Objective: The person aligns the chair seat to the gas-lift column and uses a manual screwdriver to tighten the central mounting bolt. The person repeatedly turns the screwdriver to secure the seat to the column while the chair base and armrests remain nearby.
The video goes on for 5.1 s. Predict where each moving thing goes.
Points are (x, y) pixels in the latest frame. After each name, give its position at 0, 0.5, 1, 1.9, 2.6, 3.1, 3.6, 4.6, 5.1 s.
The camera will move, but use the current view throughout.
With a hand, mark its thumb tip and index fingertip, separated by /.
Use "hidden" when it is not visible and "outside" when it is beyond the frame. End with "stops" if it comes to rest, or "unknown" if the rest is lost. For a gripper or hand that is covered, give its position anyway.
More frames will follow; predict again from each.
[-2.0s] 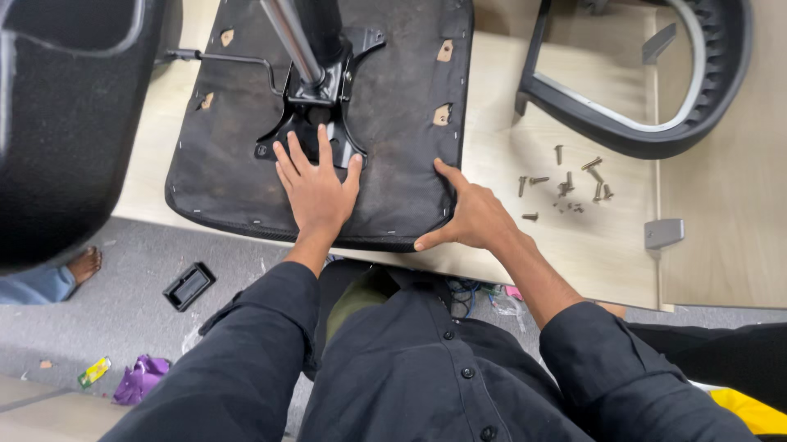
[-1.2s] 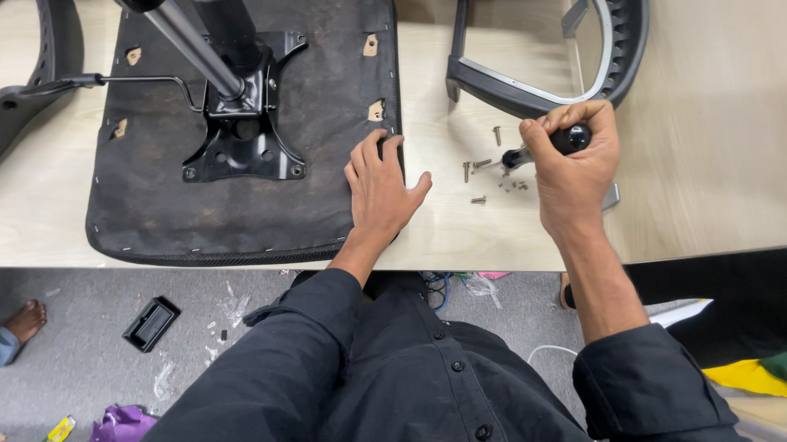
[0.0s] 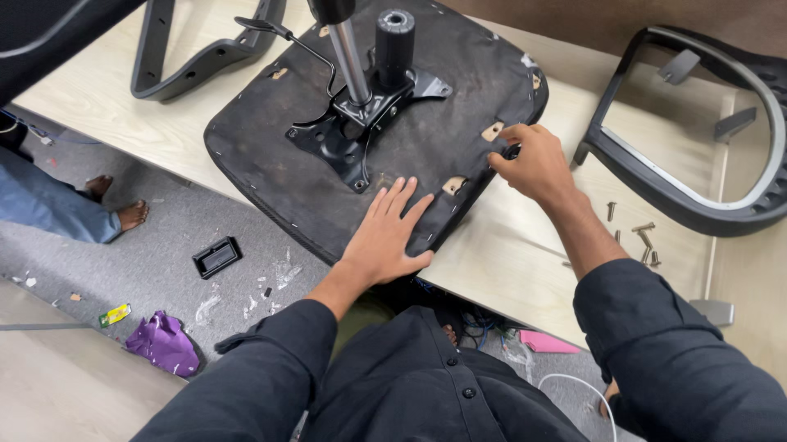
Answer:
black office chair seat with gas-lift column and base: (375, 123) (362, 125) (366, 117) (355, 137) (365, 130) (381, 139) (355, 151) (363, 160) (358, 148)
left hand: (429, 256)/(427, 194) (373, 268)/(382, 211) (402, 233)/(385, 197) (345, 224)/(317, 200) (361, 204)/(302, 198) (343, 200)/(298, 169) (395, 240)/(339, 209) (374, 316)/(351, 224) (317, 296)/(317, 205)
right hand: (494, 157)/(504, 137) (488, 126)/(520, 94) (495, 129)/(511, 89) (465, 223)/(497, 201) (463, 147)/(496, 100) (468, 194)/(523, 158) (468, 167)/(505, 164) (463, 171)/(513, 173) (441, 201)/(491, 216)

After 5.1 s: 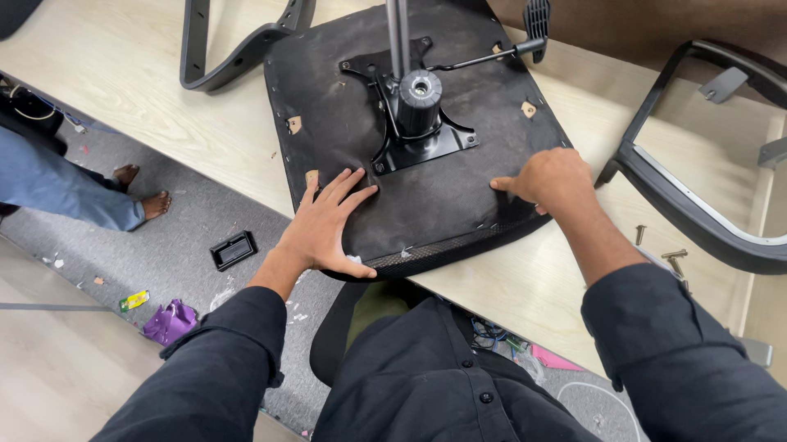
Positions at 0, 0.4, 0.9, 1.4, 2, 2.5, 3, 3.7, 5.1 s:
black office chair seat with gas-lift column and base: (418, 129) (425, 131) (392, 138) (400, 142) (396, 132) stops
black-handled screwdriver: hidden hidden (526, 194) (484, 123) (472, 115) (447, 99) (450, 105) (451, 108) (445, 105)
left hand: (372, 276)/(371, 188) (365, 257)/(375, 179) (444, 192)/(443, 146) (456, 188)/(455, 165) (455, 181)/(457, 165) (455, 175)/(451, 169) (455, 176)/(451, 168) (457, 172)/(451, 165) (458, 179)/(446, 173)
right hand: (488, 185)/(536, 199) (487, 221)/(535, 228) (467, 115)/(486, 140) (484, 56)/(486, 89) (458, 85)/(473, 96) (437, 93)/(442, 67) (464, 87)/(452, 82) (455, 89)/(452, 83) (450, 90)/(445, 82)

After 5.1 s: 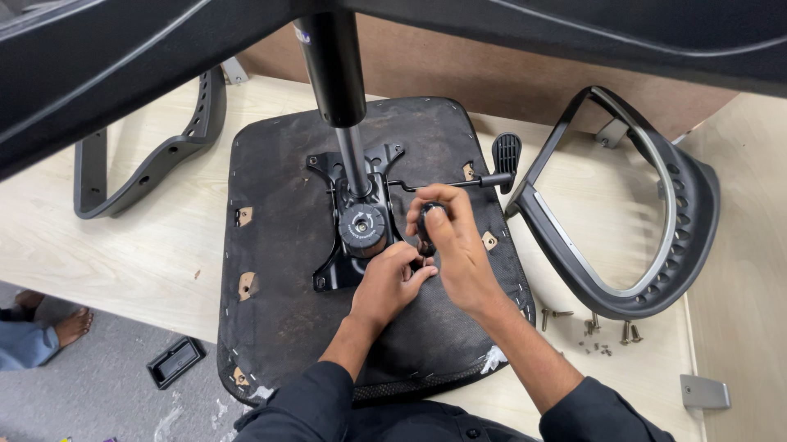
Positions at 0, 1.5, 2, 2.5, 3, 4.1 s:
right hand: (432, 212)/(422, 199) (430, 211)/(417, 207) (423, 213)/(415, 204) (428, 212)/(413, 206) (435, 207)/(417, 204) (435, 208)/(407, 208)

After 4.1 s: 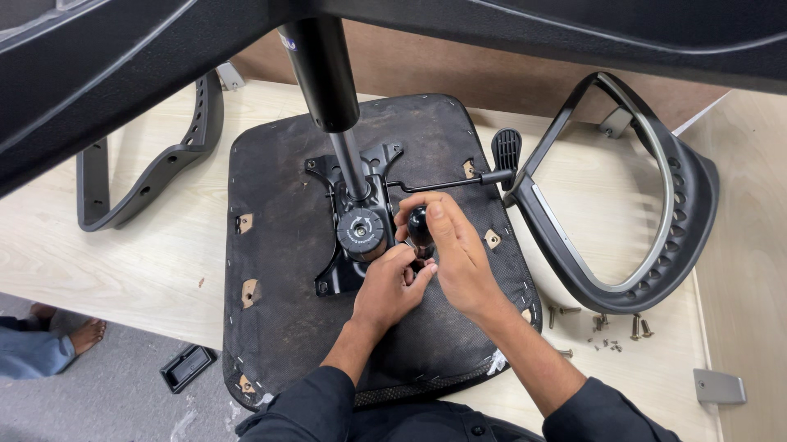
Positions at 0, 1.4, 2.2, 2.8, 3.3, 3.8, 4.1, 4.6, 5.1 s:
right hand: (433, 209)/(404, 210) (430, 212)/(408, 204) (423, 214)/(407, 211) (428, 215)/(412, 209) (432, 213)/(418, 207) (429, 214)/(412, 210) (433, 210)/(408, 212) (438, 210)/(410, 211) (430, 216)/(422, 198)

